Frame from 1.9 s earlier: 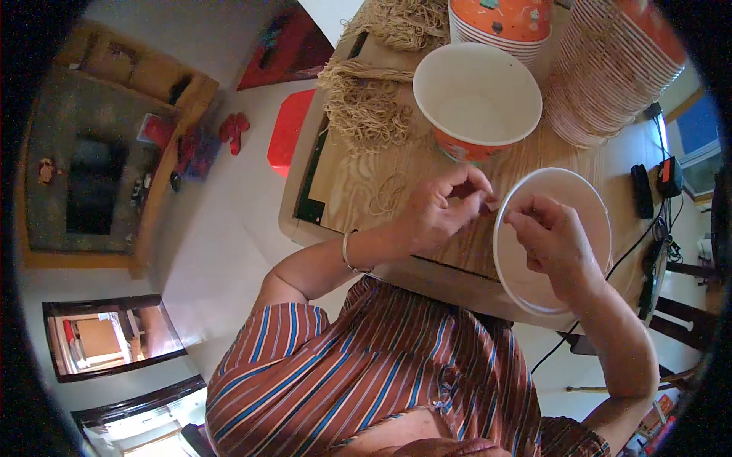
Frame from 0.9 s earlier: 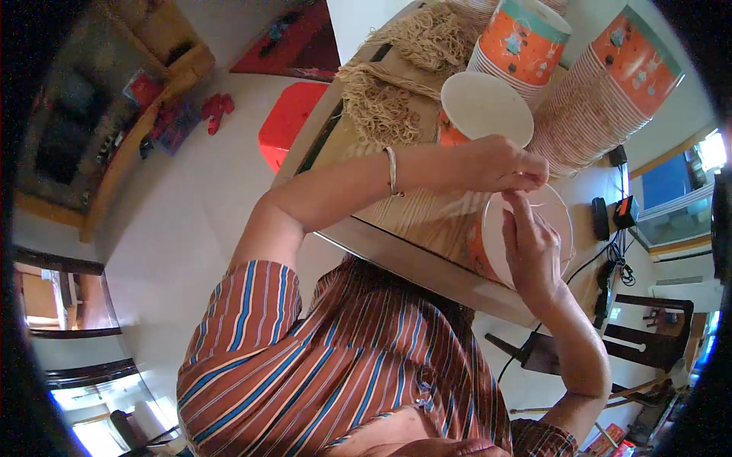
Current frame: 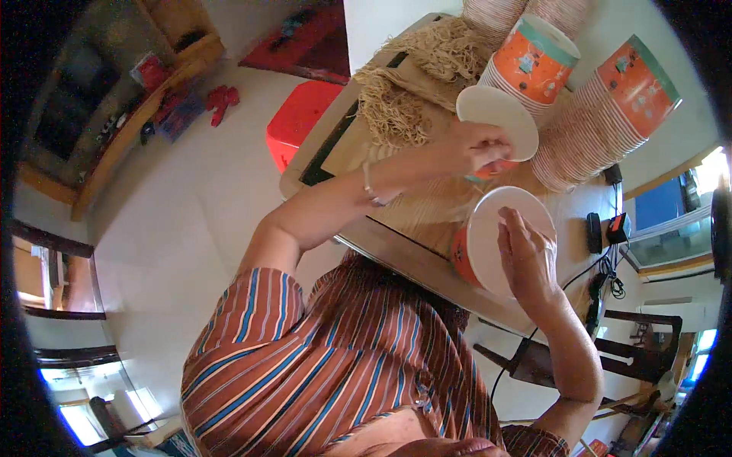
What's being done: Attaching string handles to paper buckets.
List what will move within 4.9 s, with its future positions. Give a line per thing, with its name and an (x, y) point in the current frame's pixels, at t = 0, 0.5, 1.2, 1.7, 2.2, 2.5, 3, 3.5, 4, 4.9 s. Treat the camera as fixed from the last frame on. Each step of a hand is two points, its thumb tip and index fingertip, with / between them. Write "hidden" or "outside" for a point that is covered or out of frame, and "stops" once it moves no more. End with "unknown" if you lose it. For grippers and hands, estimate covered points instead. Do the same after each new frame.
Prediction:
orange paper bucket: (503, 242) (502, 245) (500, 251) (505, 254) (511, 251) (514, 251) (516, 253) stops
piece of tan string: hidden hidden (514, 203) (531, 210) (536, 214) (544, 206) (515, 226) (515, 229) (502, 229) (508, 218)
left hand: (503, 154)/(506, 158) (483, 191)/(479, 196) (509, 205)/(504, 197) (524, 216)/(522, 210) (530, 222)/(520, 216) (536, 201)/(538, 198) (498, 241)/(510, 236) (498, 242)/(503, 234) (495, 225)/(497, 221) (504, 222)/(501, 211)
right hand: (503, 232)/(504, 211) (503, 227)/(505, 205) (499, 223)/(499, 210) (504, 230)/(502, 202) (501, 233)/(500, 214) (501, 218)/(513, 221) (509, 212)/(505, 227) (511, 216)/(508, 232) (508, 225)/(505, 231) (514, 226)/(515, 221)

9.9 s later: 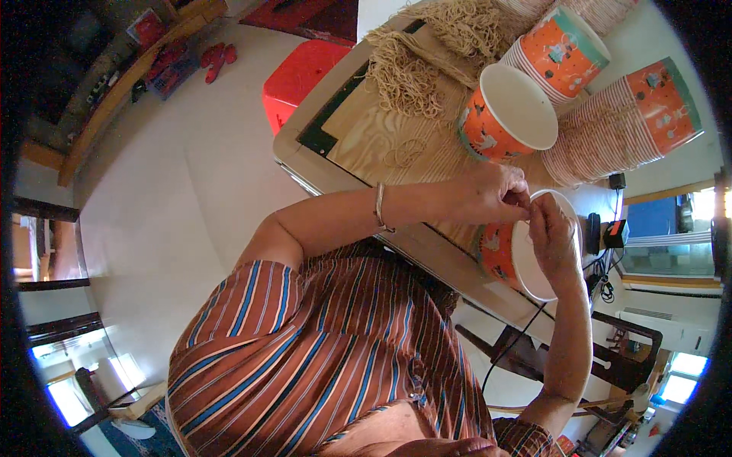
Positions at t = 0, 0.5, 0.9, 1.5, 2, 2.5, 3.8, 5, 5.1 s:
right hand: (533, 210)/(534, 214) (532, 219)/(526, 224) (535, 220)/(534, 205) (534, 218)/(533, 214) (536, 224)/(539, 224) (538, 225)/(533, 228) (535, 221)/(537, 213) (542, 218)/(538, 222) (541, 216)/(537, 223)

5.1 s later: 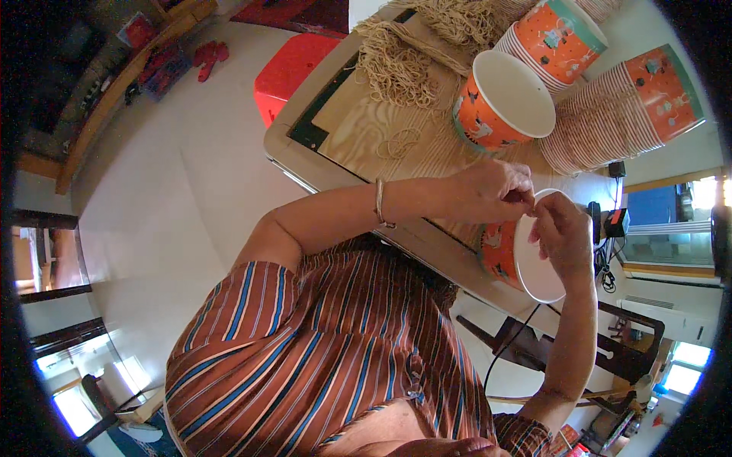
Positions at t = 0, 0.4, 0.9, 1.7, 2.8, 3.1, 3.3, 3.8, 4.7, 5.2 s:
piece of tan string: (533, 209) (532, 210) (531, 212) (526, 216) (531, 218) stops
right hand: (541, 207)/(537, 215) (540, 205)/(534, 210) (535, 218)/(533, 221) (523, 235)/(526, 230) (537, 212)/(533, 219) (536, 212)/(532, 218) (540, 212)/(534, 220) (525, 245)/(536, 225) (538, 226)/(536, 217) (542, 221)/(538, 227)

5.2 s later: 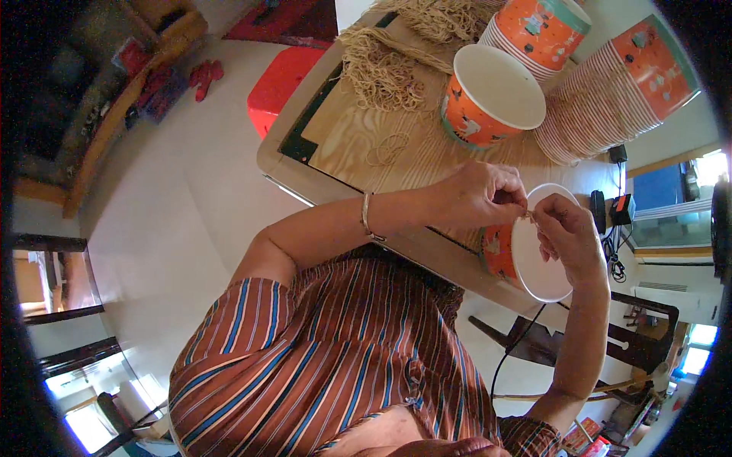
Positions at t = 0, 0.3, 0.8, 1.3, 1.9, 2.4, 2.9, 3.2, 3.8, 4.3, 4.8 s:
left hand: (517, 215)/(517, 208) (518, 216)/(518, 211) (520, 215)/(519, 206) (521, 215)/(518, 209) (511, 202)/(520, 201) (512, 224)/(510, 216) (510, 221)/(503, 215) (499, 228)/(491, 220) (502, 234)/(504, 221) (505, 230)/(500, 223) (514, 235)/(517, 219)
right hand: (539, 215)/(535, 222) (543, 212)/(539, 214) (541, 209)/(535, 200) (540, 213)/(539, 220) (539, 218)/(541, 224) (533, 224)/(535, 230) (527, 228)/(528, 232) (535, 220)/(536, 227) (534, 217)/(532, 224) (530, 223)/(530, 230) (527, 221)/(528, 226)

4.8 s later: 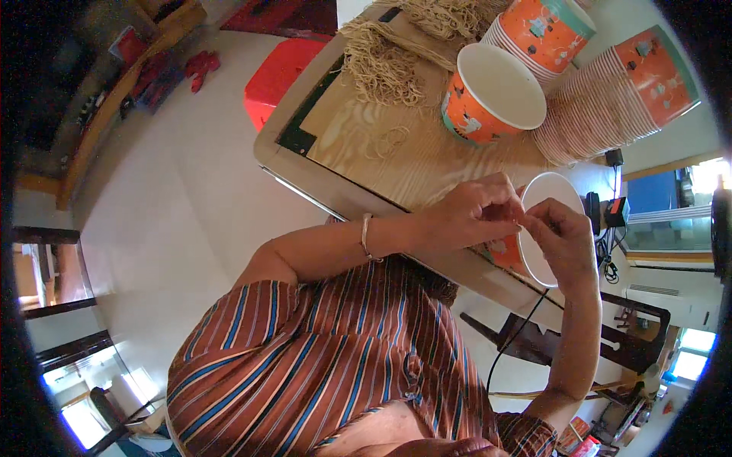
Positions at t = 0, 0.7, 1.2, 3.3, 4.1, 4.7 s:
orange paper bucket: (535, 232) (537, 237) (531, 261) (517, 285) (521, 235) (520, 238)
piece of tan string: (519, 224) (527, 229) (530, 225) (537, 259) (571, 207) (567, 267)
left hand: (512, 233)/(515, 217) (508, 232)/(508, 224) (482, 195)/(485, 189) (534, 236)/(540, 221) (514, 179)/(513, 176) (506, 171)/(508, 168)
right hand: (525, 219)/(525, 224) (541, 218)/(545, 204) (551, 216)/(554, 203) (556, 206)/(557, 194) (593, 227)/(593, 230) (545, 216)/(537, 205)

